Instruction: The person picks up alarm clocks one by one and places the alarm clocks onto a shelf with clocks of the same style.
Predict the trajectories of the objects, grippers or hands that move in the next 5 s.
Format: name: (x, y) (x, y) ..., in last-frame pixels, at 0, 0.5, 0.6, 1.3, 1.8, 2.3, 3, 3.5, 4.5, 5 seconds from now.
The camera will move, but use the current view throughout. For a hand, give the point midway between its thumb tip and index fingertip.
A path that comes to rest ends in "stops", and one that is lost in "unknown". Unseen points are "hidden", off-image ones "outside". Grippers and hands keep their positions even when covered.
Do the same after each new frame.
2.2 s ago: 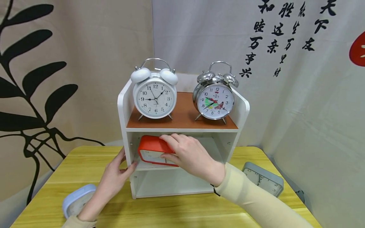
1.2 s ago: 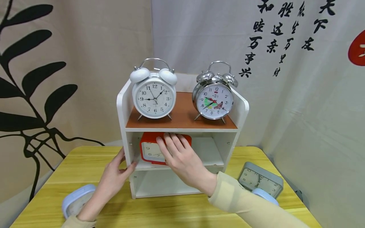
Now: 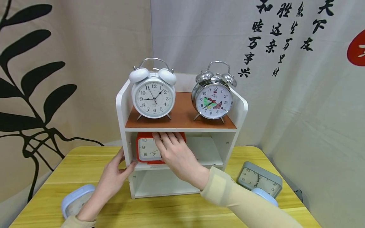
right hand: (156, 141) (152, 140) (151, 140) (150, 139) (149, 139) (149, 140) (146, 164) (153, 175) (206, 175) (233, 171)

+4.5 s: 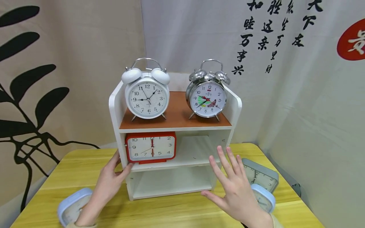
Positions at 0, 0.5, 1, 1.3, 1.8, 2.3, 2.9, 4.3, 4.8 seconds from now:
gray rectangular alarm clock: (257, 175) (257, 175) (257, 175) (257, 175) (257, 175) (257, 175) (257, 175) (257, 169) (256, 163)
right hand: (203, 174) (229, 168) (243, 158) (246, 156) (248, 157) (250, 162) (251, 165) (253, 164) (256, 160)

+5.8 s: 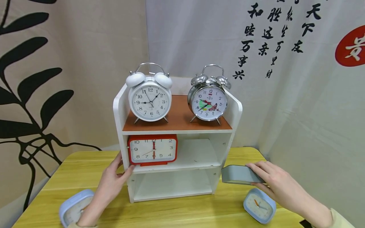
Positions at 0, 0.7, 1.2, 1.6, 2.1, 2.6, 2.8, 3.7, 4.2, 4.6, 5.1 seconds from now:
gray rectangular alarm clock: (244, 175) (227, 176) (215, 174) (208, 168) (200, 160) (198, 159) (197, 158) (197, 154) stops
right hand: (245, 173) (229, 173) (217, 170) (211, 166) (200, 159) (196, 157) (195, 156) (195, 149) (188, 156) stops

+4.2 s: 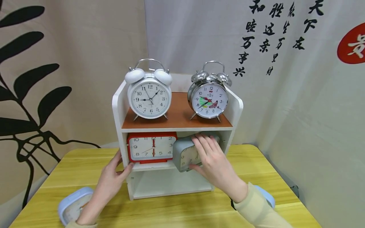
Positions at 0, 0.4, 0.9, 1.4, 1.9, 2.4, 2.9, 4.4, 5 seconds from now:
gray rectangular alarm clock: (196, 152) (196, 151) (196, 151) (196, 151) (198, 150) (199, 149) (201, 149) (201, 146) (200, 145)
right hand: (188, 154) (188, 152) (188, 152) (188, 151) (190, 150) (192, 149) (193, 149) (190, 144) (190, 144)

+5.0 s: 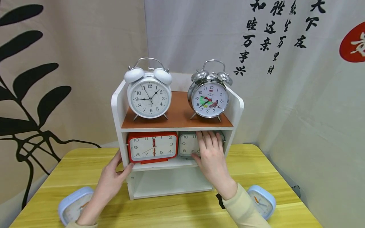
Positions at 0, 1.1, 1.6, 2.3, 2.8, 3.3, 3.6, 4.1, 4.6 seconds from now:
right hand: (191, 144) (190, 158) (206, 163) (226, 172) (236, 178) (244, 183) (246, 187) (249, 191) (251, 194)

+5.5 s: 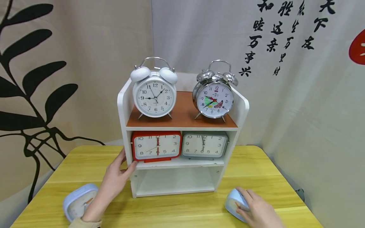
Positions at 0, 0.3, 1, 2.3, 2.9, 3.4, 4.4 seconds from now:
small light blue square alarm clock: (240, 205) (226, 205) (200, 203) (168, 193) (159, 185) (157, 182) (155, 180)
right hand: (231, 200) (219, 200) (193, 202) (159, 193) (150, 187) (148, 184) (149, 178)

